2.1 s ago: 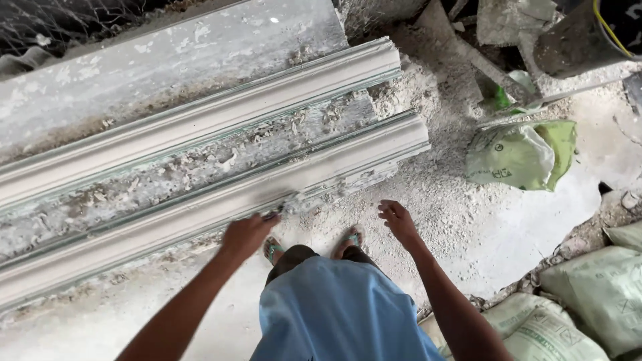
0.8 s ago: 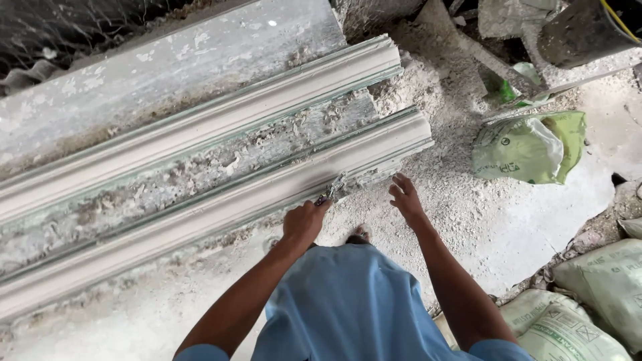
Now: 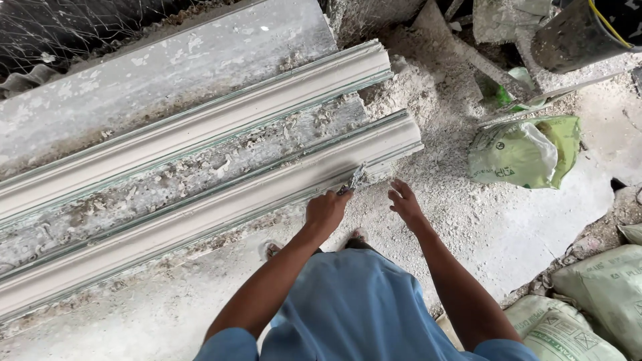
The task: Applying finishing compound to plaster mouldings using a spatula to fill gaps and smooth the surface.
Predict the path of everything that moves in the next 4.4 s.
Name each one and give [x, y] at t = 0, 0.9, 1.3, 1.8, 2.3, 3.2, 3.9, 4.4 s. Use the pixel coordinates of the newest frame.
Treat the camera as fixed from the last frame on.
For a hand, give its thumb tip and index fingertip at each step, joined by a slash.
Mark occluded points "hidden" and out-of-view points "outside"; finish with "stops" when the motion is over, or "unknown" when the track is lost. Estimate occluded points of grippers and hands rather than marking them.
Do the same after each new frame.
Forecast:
putty knife with purple and yellow handle: [348, 188] [360, 183] [384, 184] [383, 186] [419, 177] [348, 112] [342, 196] [276, 275]
left hand: [335, 201]/[347, 193] [357, 197]/[365, 189] [379, 199]/[390, 190] [378, 198]/[384, 190] [416, 186]/[413, 183] [335, 116]/[335, 119] [342, 215]/[331, 204] [291, 289]/[270, 282]
right hand: [390, 190]/[395, 179] [429, 211]/[427, 205] [444, 212]/[440, 205] [445, 225]/[440, 219] [440, 224]/[434, 217] [438, 232]/[434, 227] [421, 215]/[414, 210] [355, 225]/[354, 225]

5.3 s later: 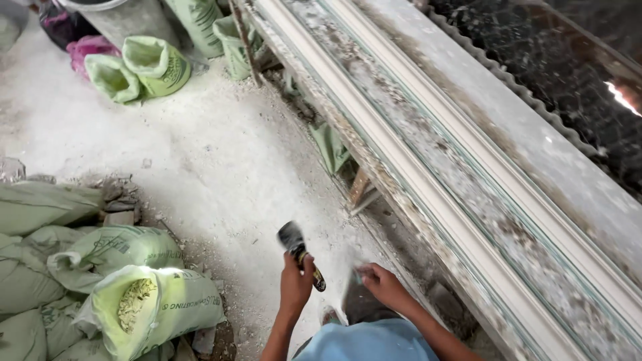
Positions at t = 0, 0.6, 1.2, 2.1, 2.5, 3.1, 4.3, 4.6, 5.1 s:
putty knife with purple and yellow handle: [302, 256] [272, 78] outside outside outside outside outside outside outside
left hand: [309, 256]/[301, 256] [270, 83]/[278, 93] outside outside outside outside outside outside outside
right hand: [363, 278]/[361, 269] [276, 85]/[274, 69] outside outside outside outside outside outside [303, 4]/[320, 26]

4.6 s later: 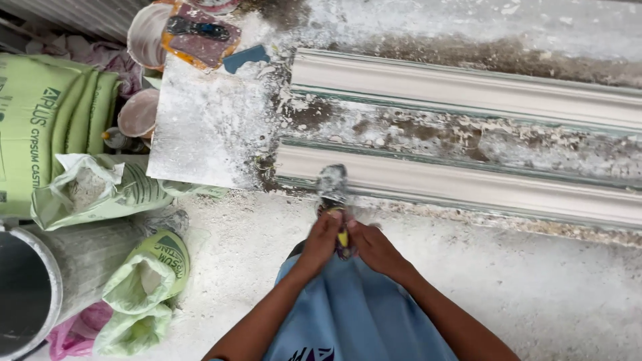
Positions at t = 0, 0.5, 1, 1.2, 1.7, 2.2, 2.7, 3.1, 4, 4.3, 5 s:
putty knife with purple and yellow handle: [336, 209] [285, 182] [273, 164] [303, 172] [290, 166] [262, 171] [298, 178] [320, 181] [323, 170] [347, 172] [482, 214]
left hand: [337, 216]/[346, 217] [271, 189]/[273, 178] [257, 166]/[273, 162] [293, 170]/[303, 168] [279, 163]/[290, 161] [239, 165]/[263, 160] [275, 174]/[294, 168] [294, 177]/[313, 170] [307, 169]/[324, 162] [335, 173]/[346, 167] [468, 212]/[475, 208]
right hand: [354, 224]/[345, 230] [405, 227]/[435, 223] [382, 200]/[417, 206] [376, 195]/[412, 202] [374, 195]/[408, 201] [373, 194]/[405, 200] [370, 194]/[403, 199] [370, 193]/[403, 199] [371, 189]/[406, 197] [372, 188]/[407, 194] [434, 227]/[470, 239]

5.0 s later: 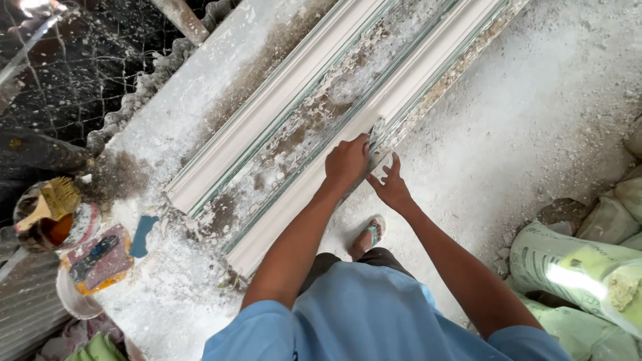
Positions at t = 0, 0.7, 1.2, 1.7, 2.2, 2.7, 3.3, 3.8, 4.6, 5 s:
putty knife with purple and yellow handle: [370, 138] [372, 140] [356, 127] [457, 34] [403, 109] [469, 53] [505, 9] outside outside outside
left hand: [361, 149]/[363, 140] [361, 155]/[358, 148] [349, 138]/[345, 133] [453, 37]/[455, 30] [395, 128]/[394, 107] [454, 70]/[455, 56] [509, 15]/[491, 22] outside/[513, 5] outside outside
right hand: [365, 177]/[395, 153] [369, 153]/[404, 129] [420, 146]/[418, 142] [472, 98]/[466, 95] [476, 68]/[474, 81] [482, 53]/[494, 33] outside outside [519, 15]/outside outside

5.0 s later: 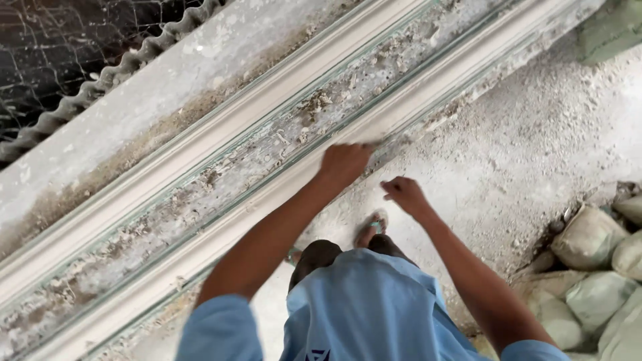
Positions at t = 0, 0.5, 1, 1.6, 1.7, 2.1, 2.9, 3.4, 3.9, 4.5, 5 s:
putty knife with purple and yellow handle: [375, 146] [303, 205] [345, 170] [425, 119] [461, 86] [408, 140] [463, 99] [408, 133] [532, 46] [492, 85] [523, 57]
left hand: [363, 157]/[361, 158] [297, 218]/[292, 210] [339, 185]/[336, 177] [419, 124]/[411, 123] [451, 98]/[445, 98] [394, 155]/[397, 141] [452, 111]/[451, 109] [400, 142]/[401, 132] [523, 54]/[520, 57] [487, 114]/[486, 85] [513, 74]/[515, 60]
right hand: [383, 186]/[389, 193] [394, 151]/[421, 126] [392, 150]/[422, 124] [409, 154]/[451, 130] [421, 153]/[460, 127] [482, 103]/[511, 76] [468, 106]/[500, 76] [467, 107]/[510, 92] [474, 116]/[502, 100] [591, 26]/[614, 14] [575, 19]/[592, 5]

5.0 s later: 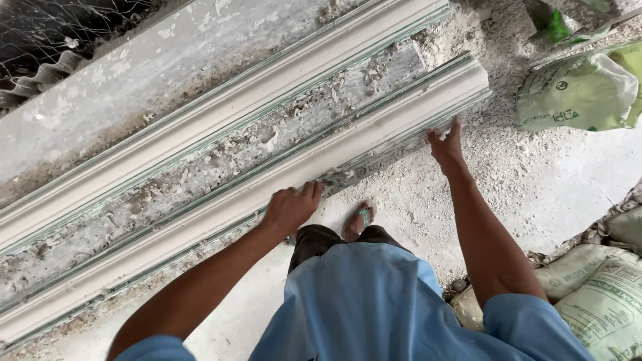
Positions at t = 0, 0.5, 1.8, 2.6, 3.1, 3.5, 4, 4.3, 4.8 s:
putty knife with purple and yellow handle: [325, 180] [346, 174] [367, 151] [370, 157] [371, 163] [384, 150] [393, 139] [386, 157] [411, 156]
left hand: [309, 197]/[315, 182] [329, 188]/[335, 172] [359, 163]/[360, 154] [361, 176]/[363, 163] [365, 177]/[367, 165] [374, 164]/[377, 152] [379, 150]/[387, 140] [361, 171]/[382, 154] [389, 165]/[401, 154]
right hand: [428, 130]/[456, 116] [430, 130]/[447, 121] [427, 135]/[441, 131] [431, 134]/[443, 129] [430, 134]/[443, 130] [429, 137]/[442, 133] [429, 137]/[444, 133] [432, 138]/[448, 133] [435, 142]/[449, 139]

